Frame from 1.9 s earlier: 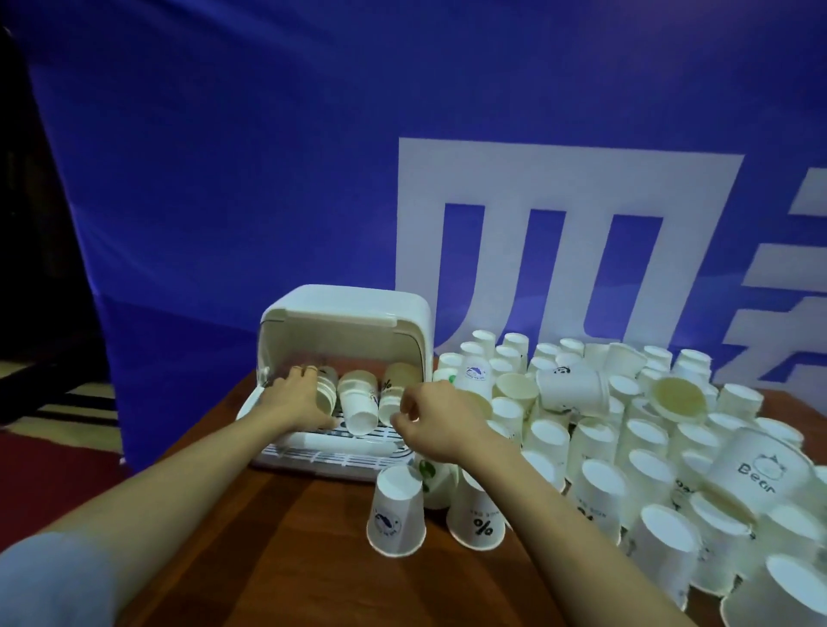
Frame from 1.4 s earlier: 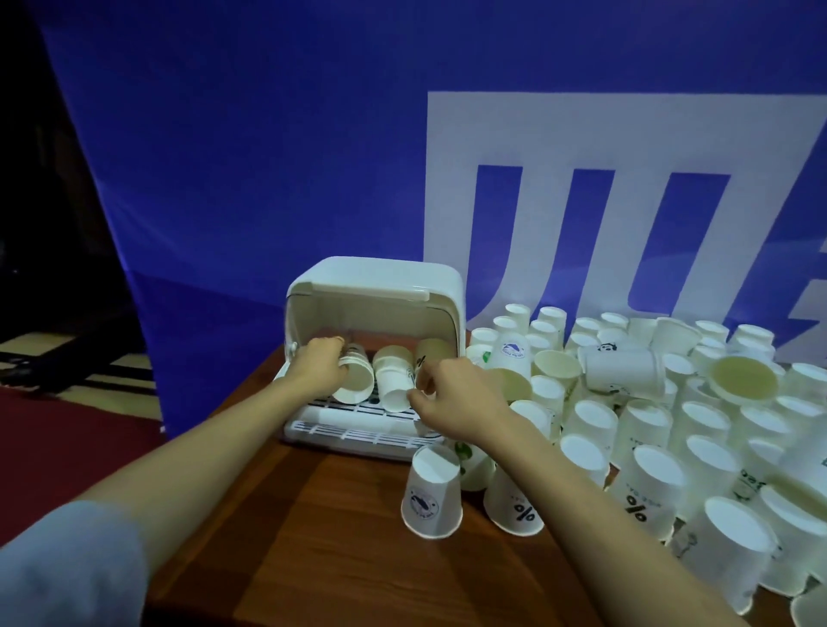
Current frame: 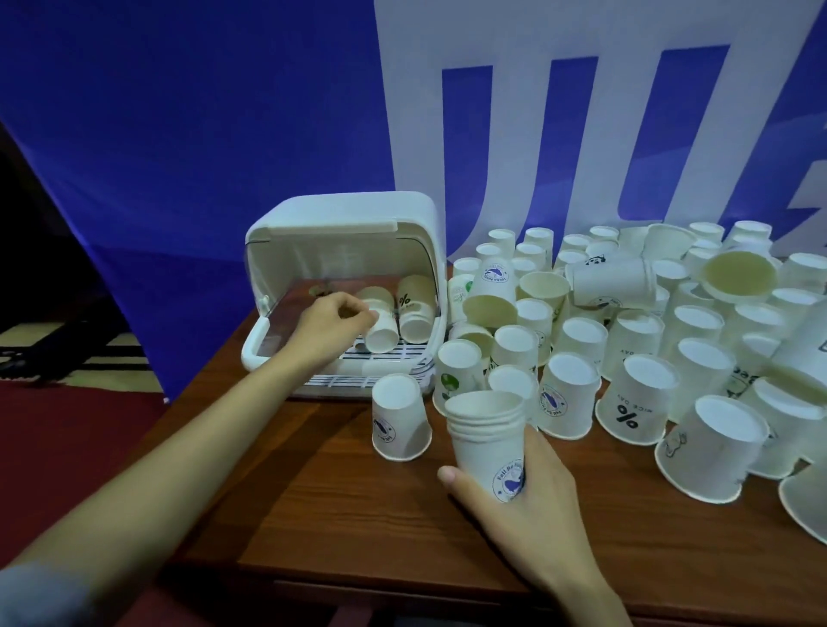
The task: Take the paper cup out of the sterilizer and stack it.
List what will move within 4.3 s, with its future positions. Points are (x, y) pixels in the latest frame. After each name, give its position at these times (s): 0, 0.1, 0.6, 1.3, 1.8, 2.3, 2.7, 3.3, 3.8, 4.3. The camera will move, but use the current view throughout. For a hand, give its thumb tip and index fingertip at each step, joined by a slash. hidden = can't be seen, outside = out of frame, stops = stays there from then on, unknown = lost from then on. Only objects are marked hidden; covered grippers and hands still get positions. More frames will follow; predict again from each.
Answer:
stack of paper cups with blue logo: (488, 446) (484, 441) (485, 444) (486, 457) (497, 450) (493, 446) (478, 450) (509, 461) (516, 464) (527, 478)
short stack of white paper cups: (379, 319) (377, 319) (374, 316) (471, 385) (492, 393) (486, 397) (467, 401) hidden hidden hidden
short stack of paper cups with percent sign: (416, 309) (416, 309) (416, 309) (416, 309) (416, 309) (414, 316) (379, 300) (499, 389) (502, 397) (509, 408)
left hand: (376, 313)/(368, 313) (383, 321)/(360, 312) (391, 297)/(356, 304) (486, 416)/(485, 356) (403, 298)/(410, 312) (428, 299)/(412, 306) (396, 295)/(389, 271) (490, 349)/(489, 362) (404, 346)/(405, 331) (426, 458)/(380, 369)
right hand: (443, 475)/(478, 431) (442, 474)/(479, 433) (452, 476)/(488, 425) (451, 476)/(480, 432) (465, 466)/(490, 439) (463, 471)/(486, 434) (452, 477)/(476, 443) (480, 475)/(498, 453) (492, 484)/(507, 468) (504, 520)/(521, 470)

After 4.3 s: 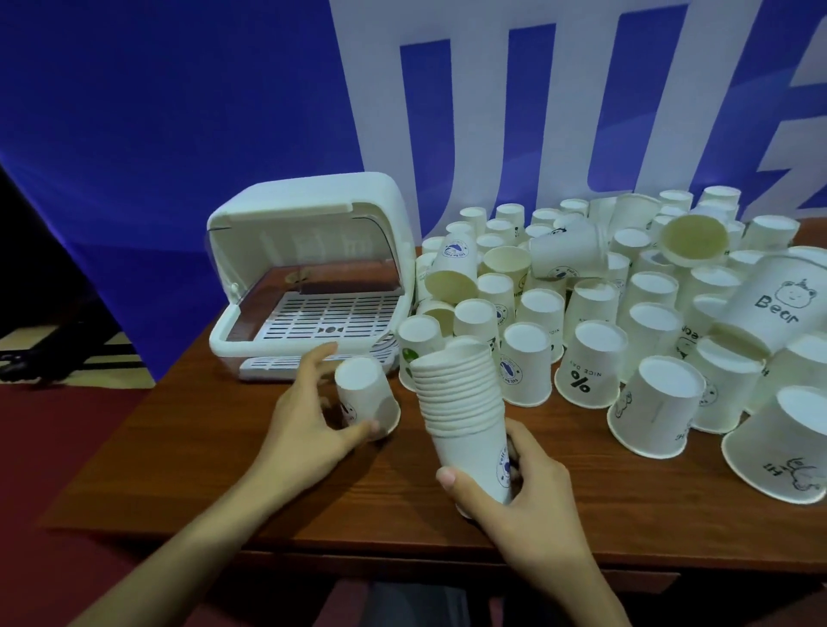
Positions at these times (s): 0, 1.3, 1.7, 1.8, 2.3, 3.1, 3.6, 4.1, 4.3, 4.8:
stack of paper cups with blue logo: (469, 440) (458, 443) (484, 428) (492, 430) (508, 402) (536, 416) (533, 421) (526, 396) (534, 405) (532, 398)
paper cup with blue whale logo: (366, 398) (402, 352) (467, 362) (482, 365) (508, 365) hidden hidden hidden hidden hidden
paper cup with rabbit drawing: (656, 406) (656, 406) (656, 406) (656, 406) (656, 406) (647, 427) (644, 464) (581, 293) (526, 301) (541, 346)
left hand: (385, 429)/(340, 347) (398, 369)/(438, 293) (495, 361)/(533, 284) (510, 354)/(532, 285) (547, 451)/(507, 369) (552, 431)/(541, 379) (548, 432)/(540, 376) (557, 434)/(529, 353) (547, 437)/(532, 366) (543, 437)/(538, 366)
right hand: (443, 478)/(467, 433) (435, 491)/(453, 430) (455, 474)/(480, 418) (462, 471)/(491, 417) (500, 472)/(542, 391) (629, 432)/(653, 415) (627, 523)/(669, 454) (566, 346)/(581, 306) (530, 363)/(537, 311) (540, 365)/(543, 317)

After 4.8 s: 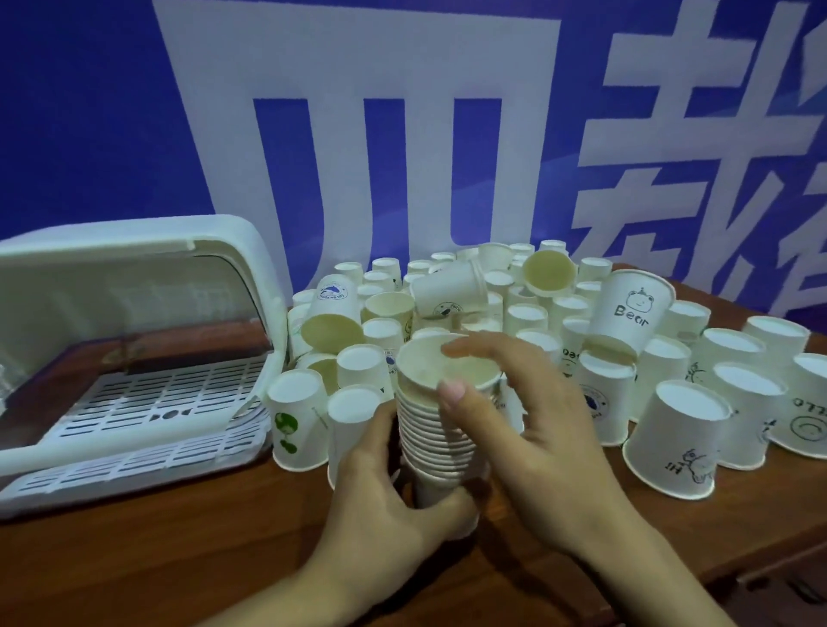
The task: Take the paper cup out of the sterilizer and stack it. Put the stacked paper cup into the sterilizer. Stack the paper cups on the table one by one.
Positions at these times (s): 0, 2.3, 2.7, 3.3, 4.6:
stack of paper cups with blue logo: (442, 446) hidden hidden (82, 348) (82, 348)
paper cup with percent sign: (354, 427) (354, 427) (354, 427) (354, 427) (473, 470)

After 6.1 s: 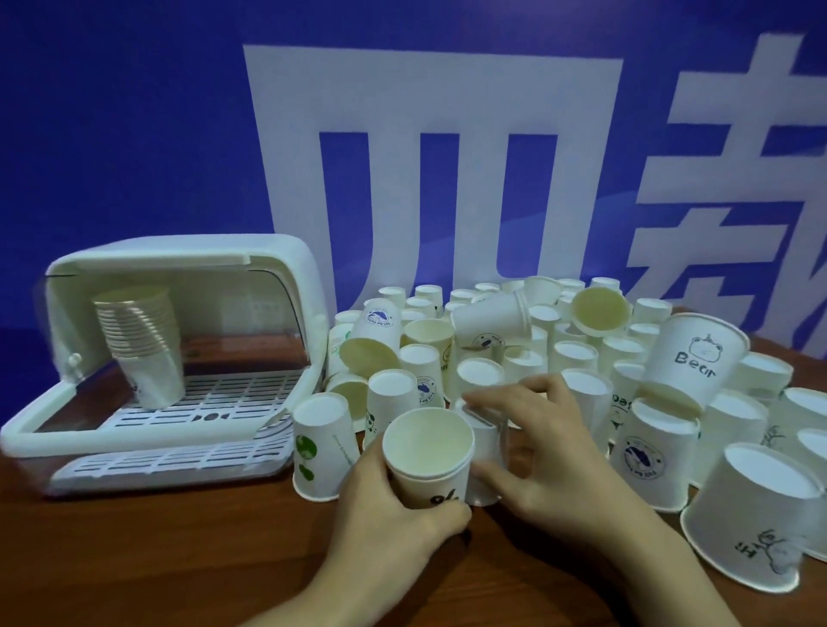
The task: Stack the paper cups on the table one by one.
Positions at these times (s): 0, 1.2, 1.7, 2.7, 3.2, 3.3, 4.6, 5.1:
paper cup with percent sign: (428, 443) (458, 439) hidden hidden hidden hidden hidden hidden
paper cup with percent sign: (430, 478) (457, 472) (444, 477) (439, 468) (438, 467) (440, 467) (455, 460) (461, 454)
paper cup with blue whale logo: (482, 446) (535, 366) (436, 412) (437, 425) (437, 427) (438, 427) hidden hidden
white paper cup with black print: (481, 380) (481, 380) (481, 380) (461, 377) (518, 377) (526, 364) (442, 418) hidden
left hand: (468, 519)/(437, 441) (475, 518)/(461, 457) (476, 502)/(447, 432) (472, 505)/(443, 417) (472, 504)/(439, 423) (473, 503)/(442, 425) (471, 492)/(443, 419) unknown
right hand: (474, 463)/(462, 407) (521, 413)/(542, 378) (443, 454)/(482, 387) (474, 400)/(456, 357) (504, 393)/(564, 329) (508, 392)/(554, 327) (464, 419)/(452, 386) (303, 416)/(327, 368)

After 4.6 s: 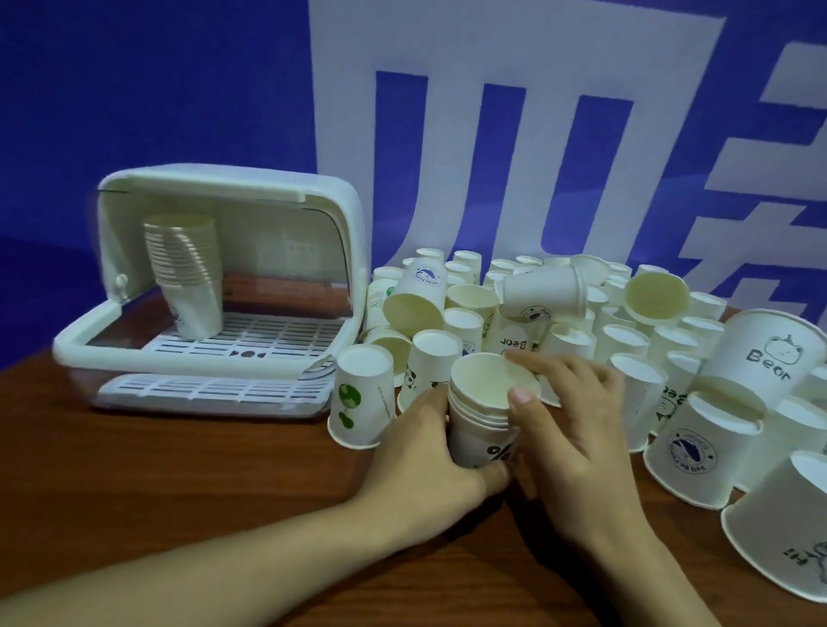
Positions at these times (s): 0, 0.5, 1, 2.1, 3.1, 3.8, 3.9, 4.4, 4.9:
paper cup with percent sign: (486, 429) (487, 424) (489, 418) (480, 432) (484, 424) (467, 420) (465, 421) (465, 415) (475, 439)
paper cup with green leaves: (362, 396) (358, 399) (449, 310) (488, 381) (490, 387) hidden hidden hidden hidden
white paper cup with small print: (543, 293) (543, 293) (543, 293) (543, 293) (577, 270) (482, 335) (480, 351) (470, 363) (482, 360)
right hand: (521, 389)/(505, 355) (351, 366)/(375, 322) (419, 314)/(467, 290) (523, 383)/(516, 328) (571, 285)/(581, 283) (494, 311)/(489, 309) (510, 304)/(492, 299) (474, 346)/(459, 322) (504, 306)/(465, 300)

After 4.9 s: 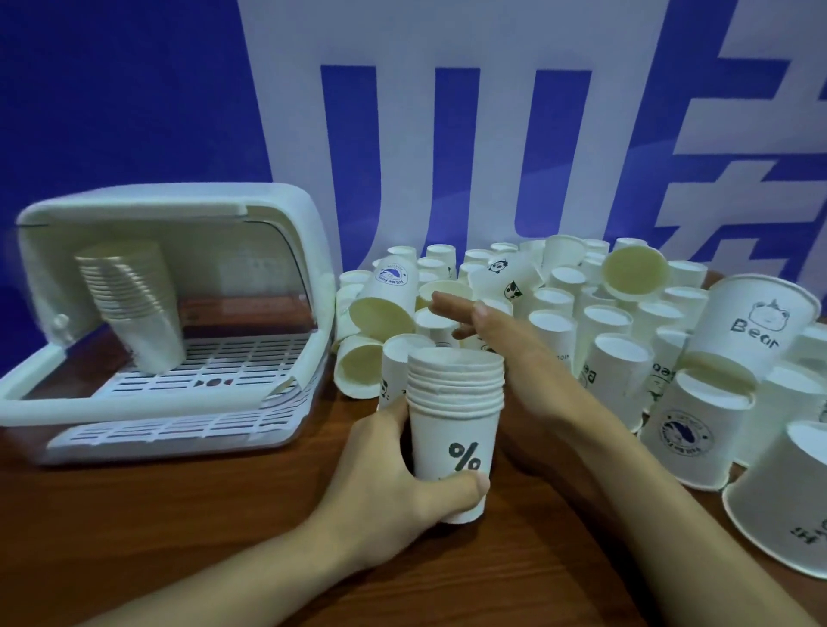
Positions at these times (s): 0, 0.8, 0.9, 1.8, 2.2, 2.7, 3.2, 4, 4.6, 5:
paper cup with percent sign: (455, 450) (428, 421) (438, 421) (427, 409) (425, 412) (425, 397) (424, 397) (419, 395) (423, 400) (420, 405)
white paper cup with small print: (455, 363) (418, 349) (435, 350) hidden hidden hidden hidden hidden hidden hidden
paper cup with panda print: (402, 367) (486, 272) (510, 241) (418, 305) (407, 316) (421, 333) (423, 335) (413, 332) hidden hidden
paper cup with blue whale logo: (386, 297) (386, 297) (386, 297) (386, 297) (386, 297) (386, 297) (390, 286) (422, 242) (412, 316) (410, 337)
left hand: (484, 482)/(463, 422) (466, 449)/(440, 407) (479, 455)/(444, 410) (464, 440)/(424, 385) (462, 438)/(421, 378) (460, 431)/(415, 392) (458, 431)/(416, 389) (461, 427)/(421, 384) (460, 431)/(423, 383) (461, 434)/(423, 379)
right hand: (472, 303)/(432, 300) (494, 286)/(537, 259) (506, 286)/(543, 248) (471, 296)/(447, 272) (431, 326)/(434, 263) (450, 272)/(423, 267) (423, 301)/(410, 268) (427, 277)/(435, 224) (448, 281)/(430, 236) (418, 311)/(390, 318)

